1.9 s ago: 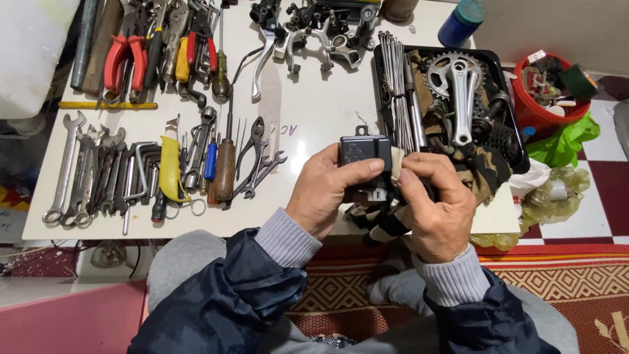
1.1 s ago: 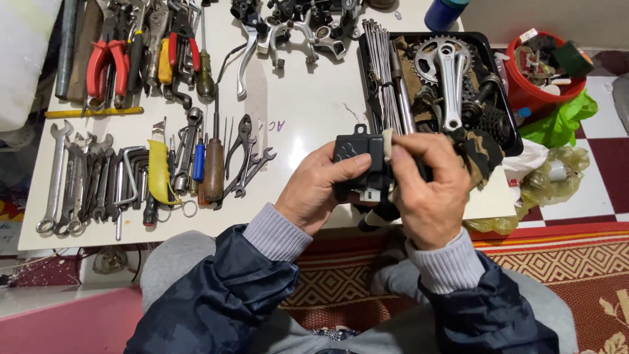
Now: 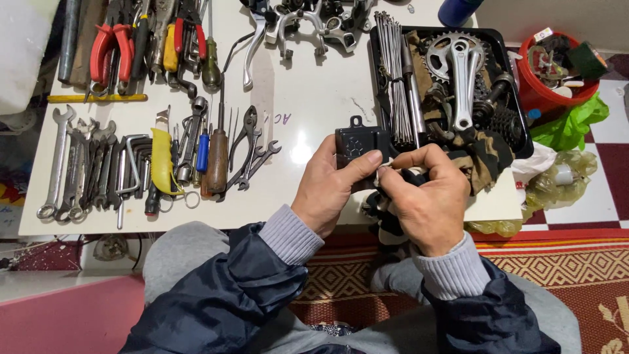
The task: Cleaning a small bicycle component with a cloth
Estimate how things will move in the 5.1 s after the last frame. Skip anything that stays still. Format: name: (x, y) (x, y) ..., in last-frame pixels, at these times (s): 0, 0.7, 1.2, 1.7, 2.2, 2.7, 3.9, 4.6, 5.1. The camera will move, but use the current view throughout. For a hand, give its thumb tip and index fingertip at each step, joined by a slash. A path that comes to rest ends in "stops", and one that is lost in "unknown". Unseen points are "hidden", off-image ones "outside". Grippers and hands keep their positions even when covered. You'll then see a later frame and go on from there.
black and cream striped cloth: (387, 205) (386, 176) (383, 191) (386, 200) (384, 199) (384, 206) (381, 199) (379, 191) (378, 178)
left hand: (377, 149)/(362, 142) (365, 178)/(356, 123) (371, 179)/(360, 126) (375, 176)/(362, 119) (370, 173)/(359, 120) (366, 178)/(358, 122) (368, 174)/(355, 116) (368, 174)/(361, 116) (361, 181)/(356, 122)
right hand: (384, 169)/(395, 161) (371, 165)/(373, 144) (388, 159)/(380, 153) (373, 166)/(373, 155) (376, 161)/(381, 155) (376, 164)/(383, 157) (373, 165)/(373, 163) (386, 160)/(384, 156) (367, 162)/(369, 154)

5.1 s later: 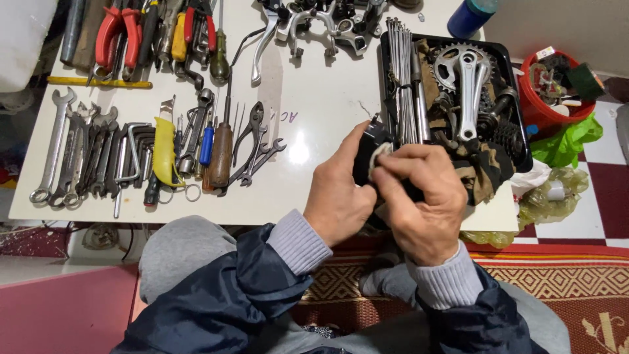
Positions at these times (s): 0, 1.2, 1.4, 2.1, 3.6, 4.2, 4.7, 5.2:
small black plastic module with white connector: (369, 150) (361, 142) (357, 142) (358, 142) (374, 157) (375, 156) (379, 156) (388, 175)
black and cream striped cloth: (388, 182) (391, 204) (384, 205) (393, 193) (391, 201) (398, 197) (396, 197) (411, 209)
left hand: (367, 184)/(367, 124) (357, 127)/(356, 128) (359, 133)/(348, 137) (358, 134)/(349, 134) (384, 159)/(372, 136) (382, 153)/(371, 133) (386, 169)/(378, 134) (391, 201)/(387, 168)
right hand: (378, 165)/(381, 157) (407, 152)/(416, 139) (389, 165)/(393, 154) (415, 149)/(422, 131) (413, 152)/(416, 143) (432, 157)/(418, 144) (428, 147)/(420, 139) (423, 154)/(433, 144)

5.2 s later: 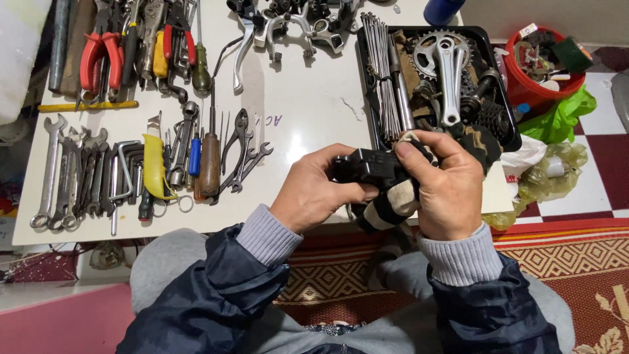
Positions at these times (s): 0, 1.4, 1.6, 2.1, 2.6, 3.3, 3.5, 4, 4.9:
small black plastic module with white connector: (368, 167) (376, 165) (375, 163) (380, 166) (377, 170) (375, 175) (376, 178) (375, 179) (382, 179)
black and cream striped cloth: (393, 199) (425, 162) (394, 180) (407, 180) (407, 185) (406, 187) (406, 188) (404, 189) (411, 197)
left hand: (372, 193)/(366, 161) (380, 184)/(376, 143) (386, 186)/(376, 144) (398, 203)/(380, 141) (395, 190)/(381, 143) (391, 195)/(384, 151) (392, 197)/(386, 154) (389, 200)/(384, 152) (398, 202)/(388, 158)
right hand: (399, 144)/(408, 132) (477, 130)/(454, 113) (410, 140)/(409, 113) (410, 144)/(409, 130) (416, 139)/(408, 127) (408, 143)/(409, 138) (406, 143)/(409, 143) (405, 144)/(401, 141) (414, 141)/(416, 139)

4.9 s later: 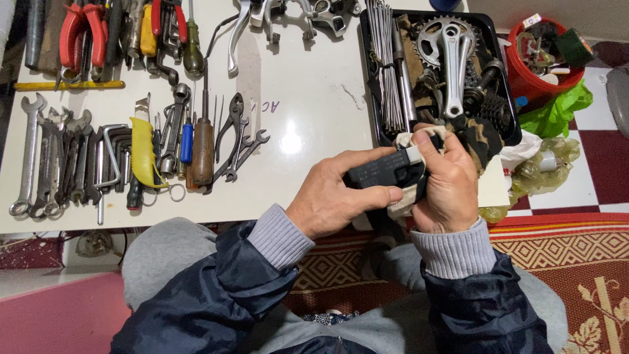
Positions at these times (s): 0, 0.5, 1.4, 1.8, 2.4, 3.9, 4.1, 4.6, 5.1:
small black plastic module with white connector: (385, 171) (380, 167) (368, 145) (370, 152) (367, 148) (362, 139) stops
black and cream striped cloth: (413, 190) (409, 181) (383, 181) (385, 182) (392, 179) (392, 167) stops
left hand: (402, 196)/(391, 149) (396, 191)/(383, 142) (371, 163)/(346, 104) (364, 152)/(353, 118) (335, 139)/(347, 127) (330, 134)/(337, 122) stops
right hand: (419, 132)/(420, 130) (418, 131)/(410, 122) (357, 184)/(379, 121) (387, 184)/(380, 134) (386, 170)/(376, 129) (381, 160)/(378, 122) stops

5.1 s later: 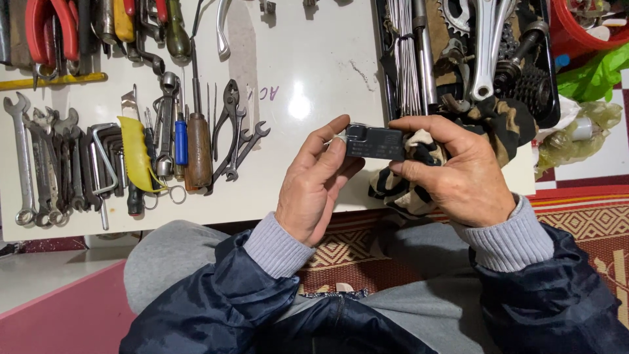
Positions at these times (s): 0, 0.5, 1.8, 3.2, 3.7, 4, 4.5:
small black plastic module with white connector: (374, 143) (374, 143) (375, 142) (376, 143) (374, 141) (373, 140) (350, 141)
left hand: (338, 141)/(346, 120) (339, 142)/(346, 120) (340, 142)/(347, 120) (341, 141)/(348, 120) (338, 140)/(348, 119) (334, 137)/(337, 119) (319, 129)/(340, 118)
right hand: (393, 165)/(393, 126) (394, 166)/(394, 126) (395, 165)/(395, 126) (396, 164)/(394, 127) (395, 164)/(394, 126) (393, 165)/(395, 127) (384, 176)/(387, 125)

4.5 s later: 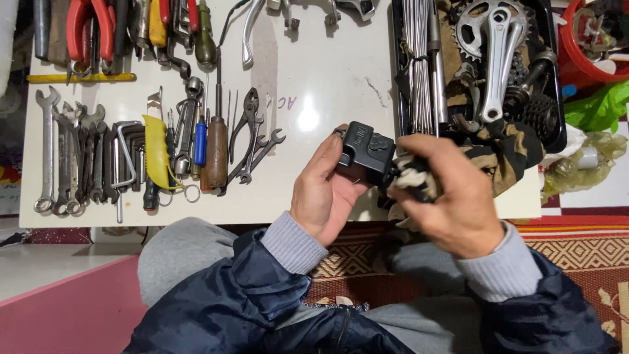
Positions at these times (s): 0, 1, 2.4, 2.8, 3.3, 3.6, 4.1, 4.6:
small black plastic module with white connector: (367, 152) (379, 159) (368, 160) (365, 156) (385, 170) (384, 169) (390, 170) (362, 164)
black and cream striped cloth: (411, 183) (418, 180) (394, 176) (382, 185) (422, 152) (433, 168) (432, 159) (430, 171)
left hand: (338, 139)/(357, 130) (359, 149)/(366, 138) (362, 156)/(363, 144) (360, 155)/(361, 143) (365, 161)/(371, 147) (360, 151)/(370, 147) (366, 156)/(374, 144) (342, 137)/(362, 131)
right hand: (397, 188)/(404, 140) (414, 165)/(421, 139) (393, 162)/(386, 154) (378, 172)/(377, 166) (415, 136)/(415, 130) (441, 147)/(467, 130) (444, 124)/(457, 110) (467, 132)/(458, 119)

